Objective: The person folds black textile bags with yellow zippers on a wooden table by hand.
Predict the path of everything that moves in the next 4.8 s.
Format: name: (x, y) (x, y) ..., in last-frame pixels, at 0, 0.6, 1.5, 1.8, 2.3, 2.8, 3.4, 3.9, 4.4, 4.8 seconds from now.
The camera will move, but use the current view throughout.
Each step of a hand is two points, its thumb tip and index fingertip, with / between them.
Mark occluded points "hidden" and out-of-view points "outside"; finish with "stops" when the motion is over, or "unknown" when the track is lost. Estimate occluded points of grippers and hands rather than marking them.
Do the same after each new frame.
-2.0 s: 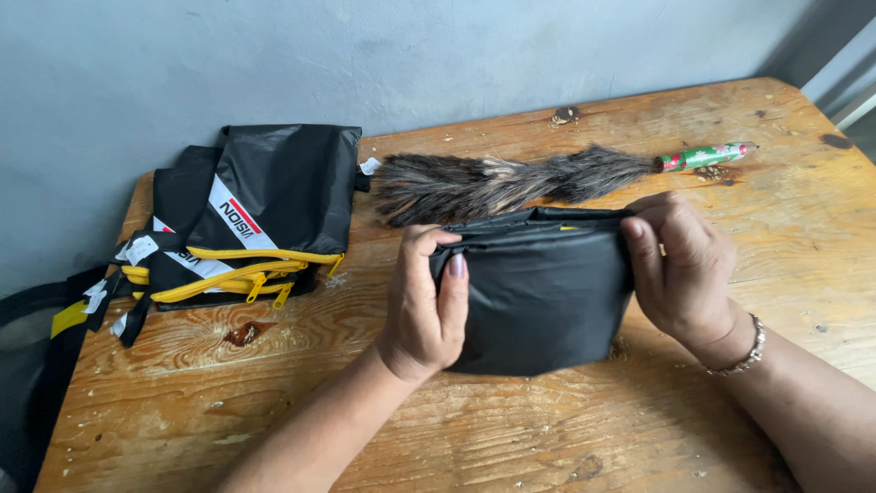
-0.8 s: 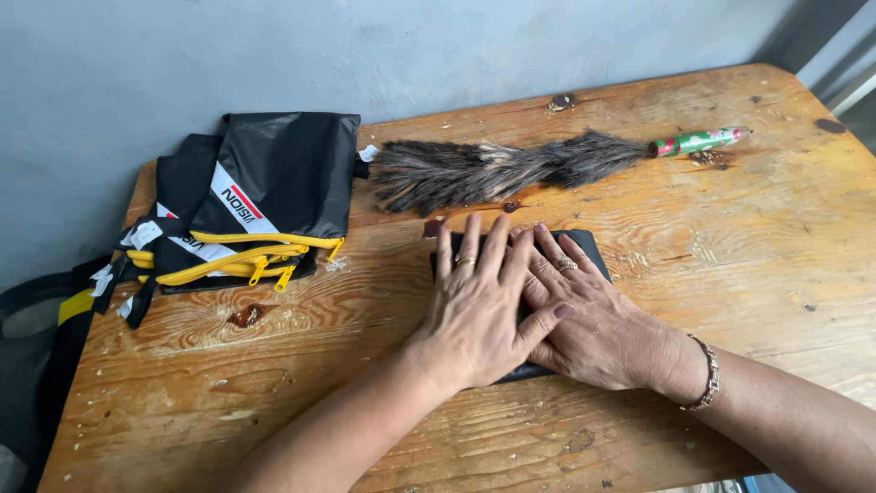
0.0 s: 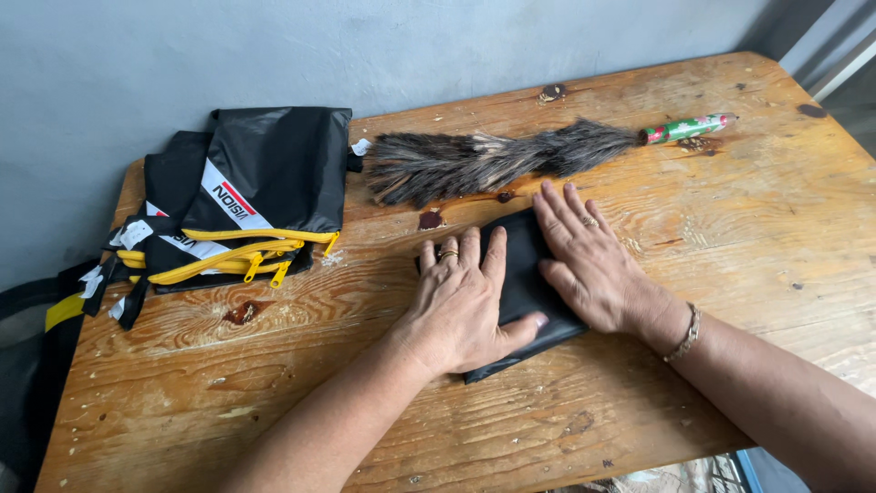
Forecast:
folded black fabric bundle: (506, 290) (511, 287) (524, 264) (524, 236) (539, 221) (530, 212) (538, 214) (572, 233) (588, 248) (591, 267)
left hand: (538, 322)/(494, 230) (548, 342)/(497, 225) (517, 258)/(412, 210) (519, 249)/(385, 162) (527, 292)/(456, 202) (494, 255)/(459, 213) (513, 273)/(461, 200) (527, 291)/(504, 231) (545, 309)/(518, 256) (532, 311)/(526, 252)
right hand: (544, 267)/(535, 197) (495, 303)/(497, 222) (554, 271)/(575, 213) (547, 265)/(560, 177) (564, 260)/(559, 223) (547, 249)/(543, 219) (550, 261)/(547, 208) (536, 329)/(554, 281) (548, 339)/(530, 332) (543, 322)/(518, 269)

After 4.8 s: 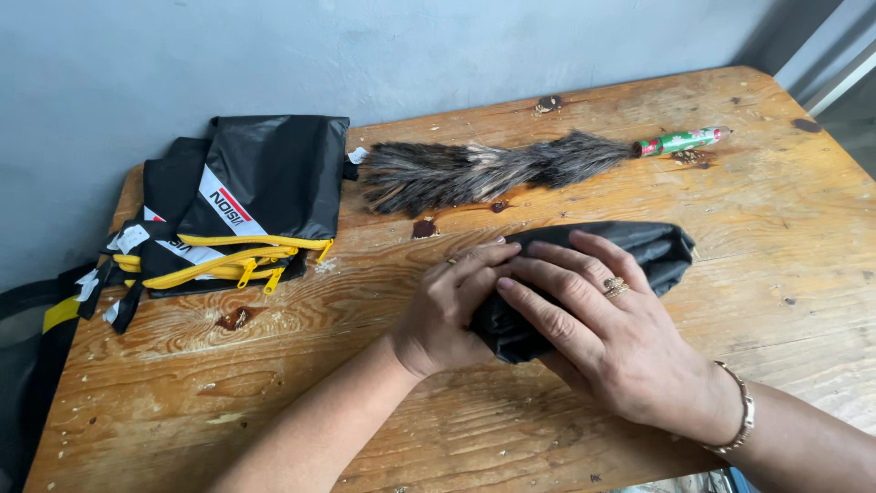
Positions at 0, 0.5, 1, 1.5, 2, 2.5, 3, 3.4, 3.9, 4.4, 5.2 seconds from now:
folded black fabric bundle: (578, 281) (549, 287) (524, 291) (518, 294) (510, 292) (523, 239) (523, 244) (529, 244) (532, 247) (534, 250) (533, 261)
left hand: (520, 324)/(515, 264) (423, 296)/(493, 266) (478, 248)/(466, 218) (485, 265)/(467, 227) (483, 257)/(412, 214) (508, 285)/(439, 202) (513, 299)/(469, 228) (520, 311)/(458, 236) (513, 306)/(450, 257) (515, 309)/(437, 264) (512, 307)/(473, 276)
right hand: (528, 335)/(503, 283) (532, 324)/(541, 333) (495, 342)/(499, 349) (487, 367)/(495, 264) (522, 280)/(566, 191) (560, 269)/(605, 182) (564, 272)/(578, 196) (570, 275)/(593, 213) (572, 280)/(598, 221) (572, 276)/(610, 234) (563, 283)/(602, 250)

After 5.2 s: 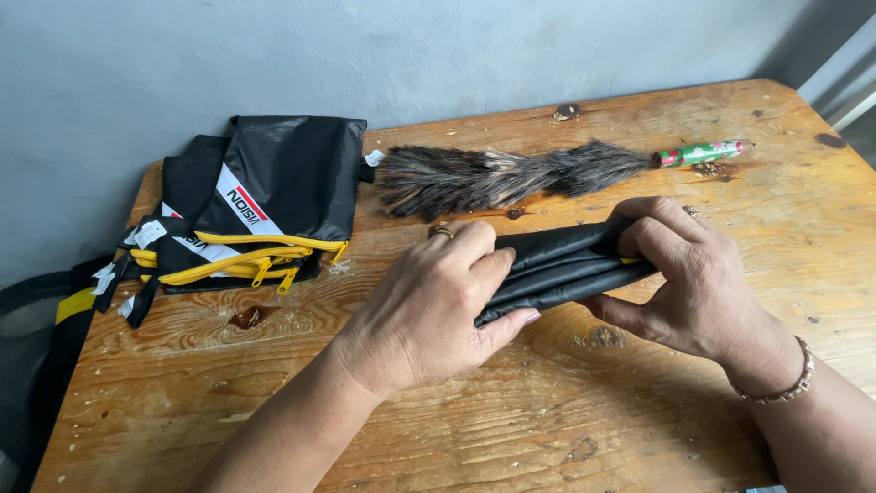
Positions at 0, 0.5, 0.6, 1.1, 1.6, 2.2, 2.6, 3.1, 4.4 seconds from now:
folded black fabric bundle: (554, 270) (556, 274) (555, 275) (555, 291) (553, 303) (541, 309) (547, 270) (539, 271) (497, 321)
left hand: (532, 316)/(493, 283) (531, 339)/(499, 285) (520, 325)/(495, 288) (505, 326)/(479, 306) (500, 335)/(472, 309) (484, 376)/(483, 275) (496, 299)/(471, 209) (507, 294)/(487, 235) (552, 379)/(509, 287)
right hand: (583, 293)/(625, 261) (585, 291)/(625, 264) (585, 291)/(625, 263) (584, 323)/(634, 277) (607, 339)/(608, 227) (592, 297)/(595, 263) (603, 255)/(621, 229) (600, 273)/(624, 234) (573, 363)/(584, 309)

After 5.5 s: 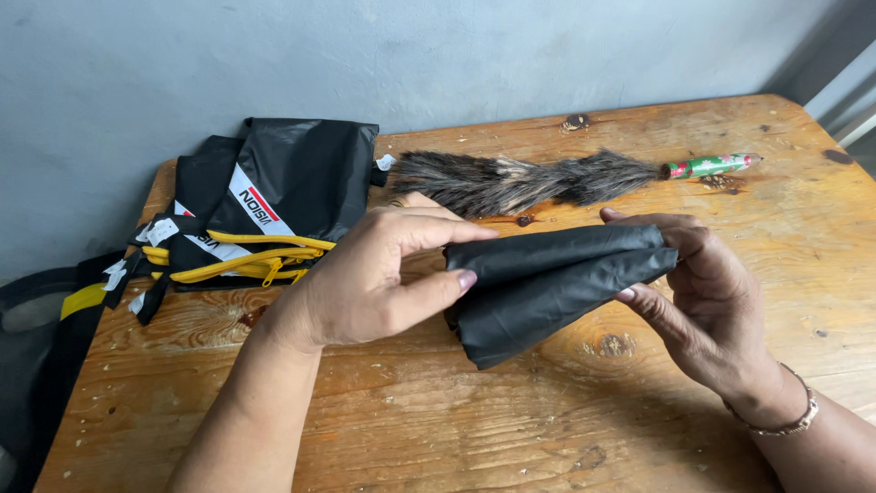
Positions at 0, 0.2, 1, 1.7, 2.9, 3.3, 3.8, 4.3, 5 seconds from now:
folded black fabric bundle: (554, 285) (556, 284) (582, 288) (582, 279) (543, 308) (553, 305) (534, 291) (533, 289) (556, 283)
left hand: (468, 279)/(497, 236) (478, 272)/(505, 230) (517, 300)/(551, 227) (509, 277)/(552, 253) (555, 372)/(563, 260) (498, 361)/(519, 271) (558, 341)/(564, 271) (557, 335)/(550, 255) (558, 335)/(498, 254)
right hand: (624, 290)/(630, 226) (625, 287)/(632, 222) (597, 336)/(608, 276) (614, 314)/(629, 281) (585, 338)/(582, 268) (585, 325)/(578, 259) (573, 339)/(599, 218) (572, 342)/(601, 245) (598, 316)/(615, 282)

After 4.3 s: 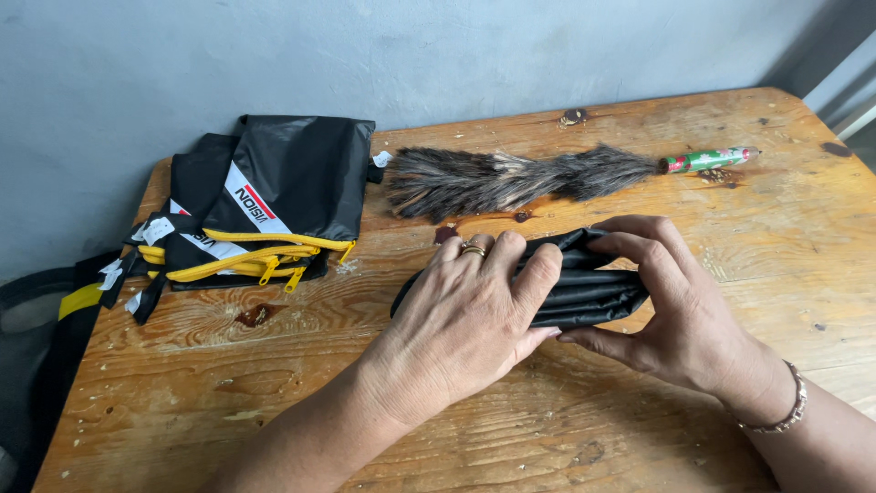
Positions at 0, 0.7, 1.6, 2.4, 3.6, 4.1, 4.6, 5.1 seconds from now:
folded black fabric bundle: (528, 285) (551, 279) (555, 261) (555, 266) (552, 276) (547, 279) stops
left hand: (552, 331)/(545, 251) (554, 331)/(493, 250) (516, 300)/(438, 255) (435, 263)/(444, 265) (509, 268)/(511, 283) (541, 292)/(513, 280) (536, 290)/(515, 289) (523, 287)/(497, 314)
right hand: (567, 337)/(596, 241) (594, 312)/(610, 277) (605, 283)/(641, 255) (606, 283)/(635, 254) (597, 297)/(624, 274) (590, 301)/(616, 279) stops

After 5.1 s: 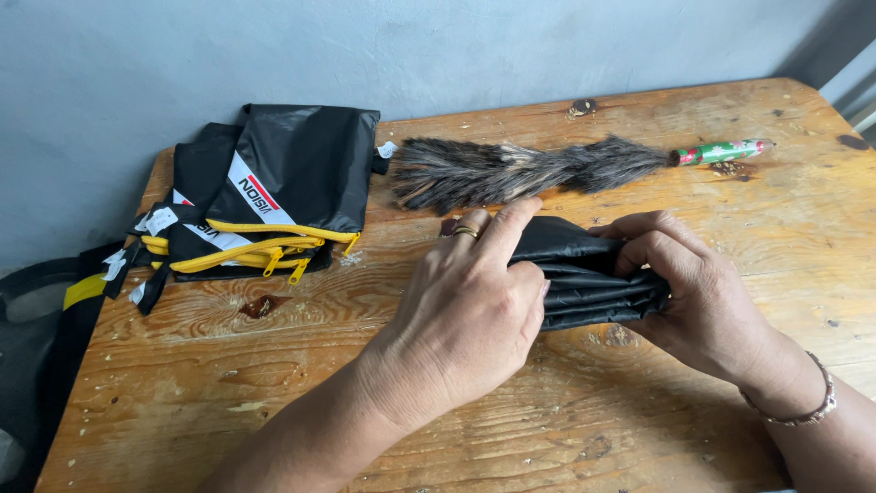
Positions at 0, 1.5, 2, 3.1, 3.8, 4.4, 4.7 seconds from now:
folded black fabric bundle: (554, 275) (547, 270) (547, 274) (524, 294) (592, 248) (598, 249) (583, 276)
left hand: (533, 281)/(506, 308) (534, 282)/(525, 312) (533, 294)/(531, 321) (530, 378)/(534, 242) (548, 273)/(548, 232) (554, 315)/(522, 189) (578, 344)/(549, 248)
right hand: (602, 301)/(625, 278) (595, 325)/(629, 245) (587, 323)/(589, 288) (612, 367)/(600, 342) (661, 337)/(677, 167) (644, 301)/(711, 160) (643, 324)/(719, 226)

